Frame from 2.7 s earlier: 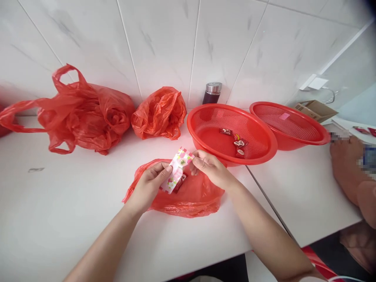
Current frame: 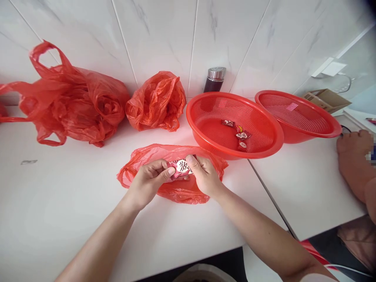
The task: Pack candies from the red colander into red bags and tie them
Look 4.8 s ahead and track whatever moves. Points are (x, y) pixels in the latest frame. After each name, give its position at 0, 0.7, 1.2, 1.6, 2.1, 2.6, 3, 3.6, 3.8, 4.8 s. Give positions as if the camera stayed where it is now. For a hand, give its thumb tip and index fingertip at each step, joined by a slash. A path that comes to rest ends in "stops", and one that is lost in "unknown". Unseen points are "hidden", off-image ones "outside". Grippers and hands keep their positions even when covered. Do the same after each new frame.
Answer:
dark red candy with white label: (181, 167) (181, 166) (183, 163) (181, 159) (184, 164) (184, 164) (186, 164) (179, 160) (175, 157) (177, 164)
left hand: (177, 169)/(174, 177) (177, 167)/(175, 175) (180, 173)/(178, 182) (177, 169)/(176, 178) (183, 175)/(178, 183) (182, 173)/(178, 181) (183, 174)/(179, 181) (169, 163)/(162, 175) (166, 161)/(158, 173) (147, 169)/(151, 160)
right hand: (186, 155)/(186, 173) (184, 157)/(185, 172) (187, 155)/(183, 161) (186, 157)/(183, 165) (189, 153)/(185, 163) (190, 152)/(182, 160) (189, 155)/(184, 162) (190, 149)/(181, 154) (190, 151)/(181, 152) (182, 182)/(178, 165)

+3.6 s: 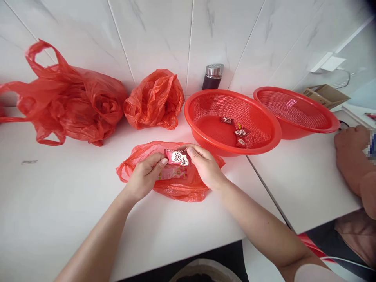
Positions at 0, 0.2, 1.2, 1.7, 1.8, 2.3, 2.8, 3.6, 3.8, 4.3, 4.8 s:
pink and white candy packet: (173, 173) (173, 173) (170, 172) (177, 184) (177, 184) (177, 184) (177, 184) (177, 184) (177, 184) (177, 184) hidden
dark red candy with white label: (177, 157) (174, 155) (176, 162) (178, 167) (178, 166) (179, 166) (160, 163) stops
dark red candy with white label: (227, 121) (227, 121) (227, 121) (227, 121) (227, 121) (227, 121) (227, 121) (227, 121) (227, 120) (229, 125) (165, 161)
open red plastic bag: (170, 172) (170, 172) (167, 173) (168, 178) (168, 178) (168, 178) (168, 178) (166, 183) (165, 182) (155, 168) (154, 169)
left hand: (168, 160)/(161, 172) (165, 159)/(157, 171) (146, 167)/(150, 158) (166, 180)/(170, 181) (167, 180)/(168, 185) (170, 168)/(170, 177) (165, 162)/(162, 178) (169, 167)/(167, 176) (166, 166)/(166, 156) (165, 163)/(166, 153) (158, 156)/(170, 173)
right hand: (188, 146)/(179, 151) (188, 148)/(180, 150) (181, 179)/(177, 163) (178, 172)/(182, 167) (180, 167)/(182, 165) (186, 152)/(193, 166) (188, 153)/(191, 159) (226, 128)/(222, 116) (225, 126)/(224, 121) (224, 133)/(220, 126) (178, 164)/(181, 165)

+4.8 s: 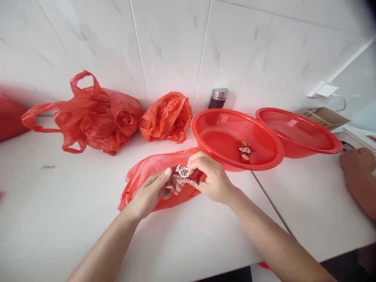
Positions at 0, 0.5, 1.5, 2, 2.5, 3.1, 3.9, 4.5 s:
left hand: (171, 168)/(180, 185) (179, 174)/(180, 184) (182, 181)/(181, 190) (192, 193)/(188, 200) (183, 182)/(181, 187) (188, 185)/(183, 191) (186, 180)/(182, 189) (180, 172)/(181, 187)
right hand: (189, 177)/(192, 178) (195, 165)/(195, 179) (191, 169)/(196, 183) (196, 168)/(194, 178) (197, 165)/(199, 182) (200, 162)/(196, 171) (193, 167)/(190, 182) (192, 169)/(193, 180)

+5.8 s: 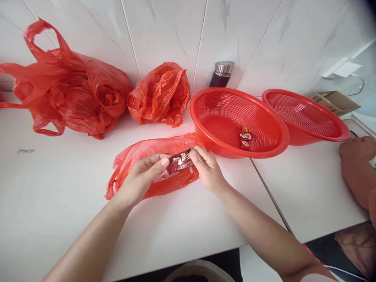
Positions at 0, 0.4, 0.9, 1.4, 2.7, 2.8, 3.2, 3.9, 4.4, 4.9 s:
dark red candy with white label: (246, 136) (246, 136) (246, 136) (246, 136) (178, 162) (178, 162) (179, 162) (176, 164) (176, 162) (176, 153)
left hand: (168, 158)/(176, 161) (175, 165)/(175, 169) (164, 154)/(167, 155) (167, 155)/(164, 150) (179, 171)/(181, 175) (179, 172)/(183, 174) (178, 172)/(186, 170) (181, 170)/(178, 174) (180, 171)/(185, 169) (160, 153)/(164, 171)
right hand: (191, 151)/(196, 165) (190, 151)/(198, 166) (187, 156)/(180, 155) (248, 138)/(242, 129) (184, 155)/(192, 171) (185, 154)/(191, 170) (187, 153)/(190, 170) (183, 156)/(190, 171) (190, 152)/(188, 173) (190, 151)/(195, 167)

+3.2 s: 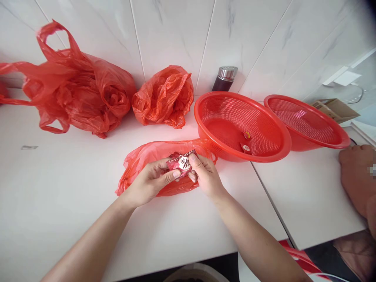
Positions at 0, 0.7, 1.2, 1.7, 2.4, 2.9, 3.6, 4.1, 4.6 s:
dark red candy with white label: (182, 163) (179, 165) (180, 163) (181, 155) (181, 157) (161, 175) stops
small red and yellow candy: (247, 135) (247, 135) (247, 135) (247, 135) (247, 135) (247, 135) (246, 135) (245, 135) (184, 151)
red candy with round white label: (246, 148) (246, 148) (246, 148) (246, 148) (246, 148) (246, 148) (246, 148) (248, 145) (179, 170)
left hand: (182, 173)/(190, 171) (184, 171)/(180, 175) (183, 172)/(188, 171) (164, 154)/(167, 172) (168, 157)/(167, 172) (161, 166)/(145, 172) (165, 160)/(166, 158) (169, 161)/(169, 157) (167, 151)/(182, 158)
right hand: (191, 154)/(193, 172) (187, 157)/(193, 172) (193, 153)/(191, 174) (194, 153)/(198, 169) (193, 154)/(197, 172) (192, 162)/(192, 163) (242, 133)/(240, 121) (245, 144)/(241, 138) (173, 158)/(178, 156)

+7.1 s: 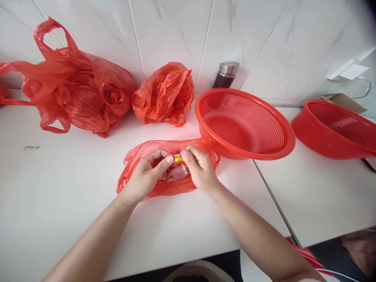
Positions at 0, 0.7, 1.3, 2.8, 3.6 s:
small red and yellow candy: (178, 158) (175, 153) (175, 173) stops
left hand: (175, 157)/(170, 165) (172, 155)/(168, 164) (146, 143)/(167, 141) (175, 158)/(174, 169) (173, 155)/(167, 173)

